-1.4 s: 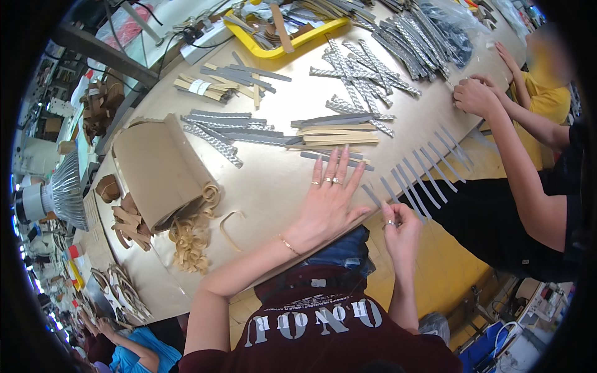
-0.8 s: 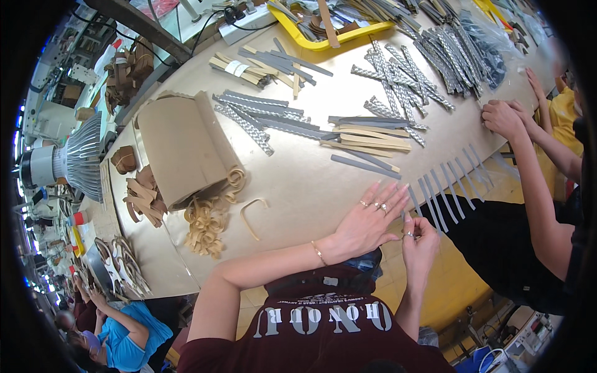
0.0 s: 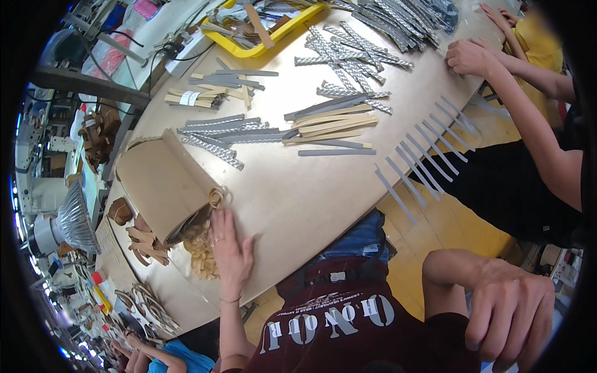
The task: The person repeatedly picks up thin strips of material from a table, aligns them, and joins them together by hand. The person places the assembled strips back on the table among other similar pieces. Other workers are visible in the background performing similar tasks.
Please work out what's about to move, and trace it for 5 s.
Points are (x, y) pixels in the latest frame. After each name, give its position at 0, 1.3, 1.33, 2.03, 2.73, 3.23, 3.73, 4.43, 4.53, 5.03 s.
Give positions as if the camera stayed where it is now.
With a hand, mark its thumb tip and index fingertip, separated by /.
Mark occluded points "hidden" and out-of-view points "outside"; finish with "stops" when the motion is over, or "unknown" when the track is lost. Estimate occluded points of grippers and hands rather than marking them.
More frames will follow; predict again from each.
grey adhesive strip: (336, 152) (311, 184) (304, 188) (296, 193) (297, 200) (327, 214) (350, 224) (385, 215) (387, 222) (395, 209)
tan backing paper strip: hidden (309, 183) (302, 186) (299, 192) (300, 200) (219, 233) (230, 221) stops
left hand: (254, 234)/(230, 209) (294, 212)/(285, 190) (296, 211)/(286, 186) (298, 207)/(294, 188) (299, 212)/(296, 196) (147, 359)/(125, 339) (358, 261)/(364, 257) (381, 232)/(381, 191) (380, 231)/(380, 190) (311, 217)/(306, 198)

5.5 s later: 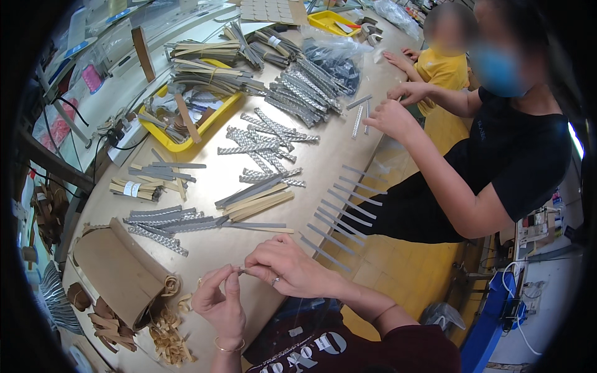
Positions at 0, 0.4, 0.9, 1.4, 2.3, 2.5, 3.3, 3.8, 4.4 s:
grey adhesive strip: (242, 271) (238, 255) (249, 259) (247, 260) (243, 264) (243, 265) (236, 268) (236, 270) (230, 271)
tan backing paper strip: (242, 271) (238, 253) (257, 248) (253, 254) (248, 252) stops
left hand: (233, 273)/(228, 265) (231, 273)/(227, 264) (262, 275)/(257, 258) (260, 274)/(255, 257) (254, 278)/(250, 259) (250, 278)/(247, 259) (244, 279)/(241, 262) (250, 281)/(242, 267) (243, 286)/(234, 268)
right hand: (253, 270)/(251, 266) (257, 258)/(260, 246) (269, 270)/(267, 264) (271, 269)/(267, 265) (263, 270)/(261, 267) (263, 270)/(259, 268) (256, 273)/(252, 271) (252, 274)/(252, 273) (249, 276)/(247, 273)

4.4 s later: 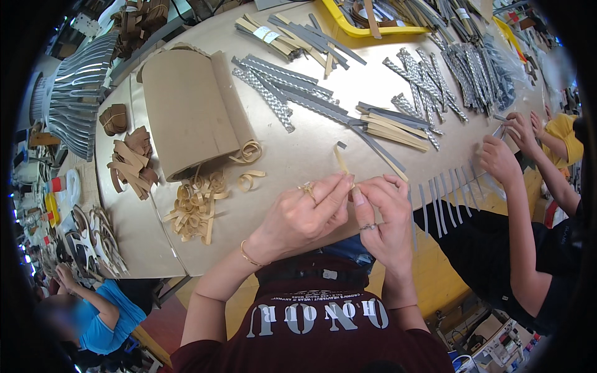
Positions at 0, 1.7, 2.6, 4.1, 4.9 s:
grey adhesive strip: (351, 179) (349, 198) (349, 198) (319, 189) (419, 192)
tan backing paper strip: (343, 165) (314, 197) (237, 212) stops
curled tan paper strip: hidden (332, 178) (349, 191) hidden hidden
left hand: (335, 201)/(347, 177) (265, 189)/(284, 189) (167, 192)/(169, 189) (181, 205)/(169, 198) (393, 191)/(400, 184)
right hand: (355, 195)/(352, 190) (354, 190)/(346, 177) (347, 195)/(362, 186) (325, 188)/(335, 185) (411, 196)/(401, 189)

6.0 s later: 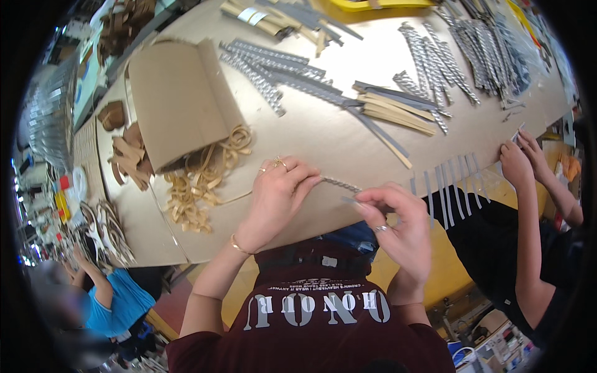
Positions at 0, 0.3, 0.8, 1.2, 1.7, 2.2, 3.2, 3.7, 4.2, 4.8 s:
grey adhesive strip: (356, 202) (325, 180) (315, 174) (316, 172) (333, 182) (329, 181) (339, 184) stops
silver braided strip: (340, 184) (308, 174) (305, 170) (305, 168) (327, 175) (327, 174) (339, 178) stops
left hand: (318, 182)/(316, 171) (301, 190)/(300, 174) (303, 194)/(304, 178) (304, 194)/(305, 175) (300, 196)/(302, 174) (299, 198)/(302, 175) (319, 211)/(329, 180) (310, 207)/(343, 183) (312, 206)/(347, 183) (316, 204)/(347, 181)
right hand: (364, 204)/(365, 194) (329, 181)/(335, 181) (323, 176)/(330, 178) (321, 175)/(328, 177) (345, 186)/(355, 193) (345, 183)/(354, 188) (359, 189)/(366, 191) (376, 191)/(381, 193) (378, 188)/(383, 190) (382, 195)/(390, 180)

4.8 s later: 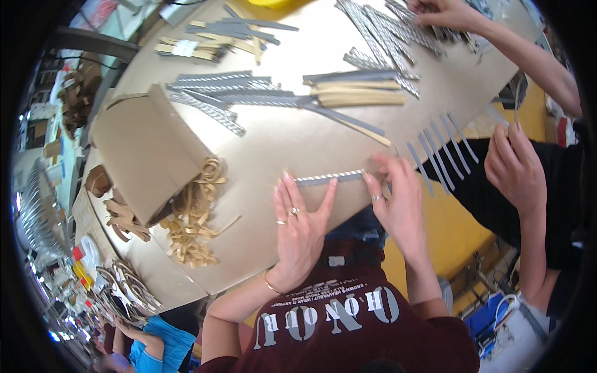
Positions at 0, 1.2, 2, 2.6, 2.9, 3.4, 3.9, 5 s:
grey adhesive strip: (401, 172) (401, 172) (401, 172) (401, 172) (401, 172) (393, 183) (348, 219) (294, 185)
grey adhesive strip: (325, 179) (302, 169) (264, 70) stops
silver braided strip: (325, 176) (302, 169) (264, 70) stops
silver braided strip: hidden hidden (360, 33) (361, 31) (328, 157) (329, 184) (319, 188) (294, 181)
left hand: (307, 208)/(331, 177) (309, 214)/(292, 190) (311, 221)/(308, 204) (319, 214)/(321, 197) (338, 226)/(335, 199) (348, 225)/(339, 184) (331, 230)/(330, 214) (297, 211)/(286, 192)
right hand: (371, 180)/(374, 163) (327, 179)/(336, 168) (402, 59)/(410, 63) (377, 47)/(391, 51) (370, 159)/(372, 151) (390, 192)/(399, 193) (355, 236)/(363, 234) (305, 184)/(313, 182)

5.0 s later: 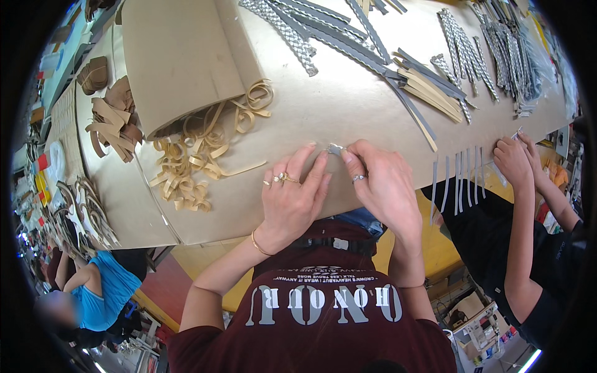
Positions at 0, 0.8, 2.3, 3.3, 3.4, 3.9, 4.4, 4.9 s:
grey adhesive strip: (336, 150) (356, 155) (375, 163) (376, 163) (375, 163) (376, 163) (370, 163) (369, 164)
silver braided strip: (335, 146) (346, 151) (364, 160) (360, 160) (359, 159) (361, 160) (355, 159) (355, 161)
left hand: (323, 178)/(323, 154) (326, 177)/(329, 148) (341, 192)/(342, 153) (336, 192)/(352, 160) (334, 191)/(357, 163) (329, 188)/(363, 163) (349, 199)/(372, 172) (354, 197)/(378, 171)
right hand: (349, 153)/(353, 155) (352, 157)/(360, 160) (378, 171)/(385, 178) (377, 171)/(383, 175) (376, 170)/(383, 174) (395, 179)/(399, 184) (395, 179)/(401, 186) (401, 185)/(405, 184)

